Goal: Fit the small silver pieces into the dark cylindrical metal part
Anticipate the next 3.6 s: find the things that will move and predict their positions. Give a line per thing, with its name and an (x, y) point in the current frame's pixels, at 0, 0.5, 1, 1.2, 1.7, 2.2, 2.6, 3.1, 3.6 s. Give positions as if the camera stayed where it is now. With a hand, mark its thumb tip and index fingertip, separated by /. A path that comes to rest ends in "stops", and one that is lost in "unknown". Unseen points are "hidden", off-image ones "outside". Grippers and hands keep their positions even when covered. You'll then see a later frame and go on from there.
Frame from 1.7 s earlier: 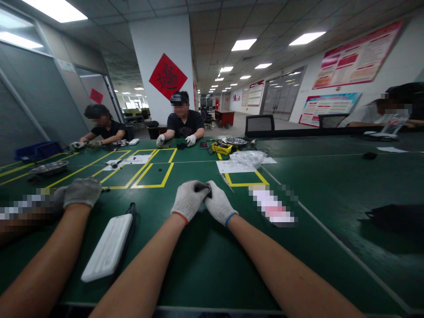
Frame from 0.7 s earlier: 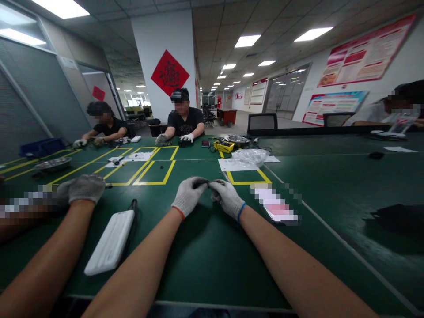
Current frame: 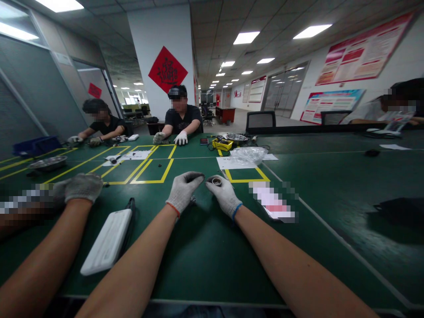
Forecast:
dark cylindrical metal part: (215, 182) (212, 184) (211, 187) (210, 187) (209, 188) (209, 188) (210, 186) (217, 180) (211, 183)
left hand: (203, 178)/(204, 176) (209, 185)/(211, 185) (209, 187)/(211, 187) (208, 188)/(210, 188) (209, 188)/(210, 189) (210, 188)/(210, 188) (205, 182)/(202, 180) (183, 196)/(193, 190) (191, 197)/(197, 196)
right hand: (204, 183)/(207, 183) (206, 190)/(204, 187) (204, 191)/(202, 190) (204, 192)/(202, 190) (204, 193)/(202, 191) (205, 194)/(201, 191) (204, 190)/(202, 186) (209, 182)/(210, 177) (208, 191)/(203, 183)

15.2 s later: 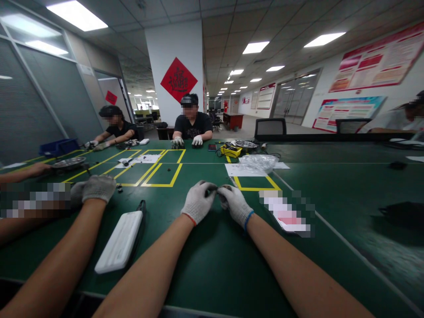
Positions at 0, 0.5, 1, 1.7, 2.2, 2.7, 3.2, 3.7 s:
left hand: (213, 191)/(216, 189) (213, 191)/(216, 188) (210, 185)/(213, 184) (217, 190)/(220, 189) (219, 192)/(222, 191) (221, 194)/(221, 195) stops
right hand: (215, 190)/(221, 193) (216, 188)/(222, 193) (218, 194)/(218, 191) (216, 195)/(215, 192) stops

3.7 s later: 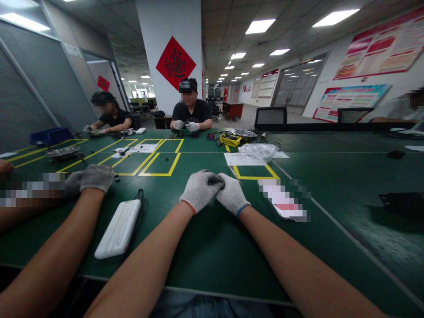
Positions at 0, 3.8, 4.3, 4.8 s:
dark cylindrical metal part: (221, 183) (225, 174) (224, 176) (221, 177)
left hand: (220, 182)/(220, 184) (200, 178)/(205, 177) (202, 178)/(206, 178) (206, 180)/(209, 176)
right hand: (213, 187)/(212, 186) (218, 176)/(218, 169) (216, 180)/(216, 174) (215, 181)/(214, 177)

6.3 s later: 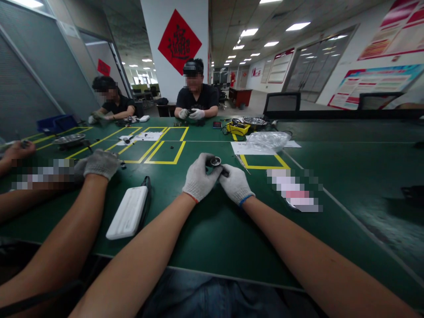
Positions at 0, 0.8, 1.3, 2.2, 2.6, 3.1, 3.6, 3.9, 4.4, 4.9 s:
right hand: (217, 173)/(214, 173) (215, 172)/(211, 173) (219, 174)/(215, 171) (220, 174)/(215, 169) (218, 174)/(214, 164) (217, 174)/(211, 170) stops

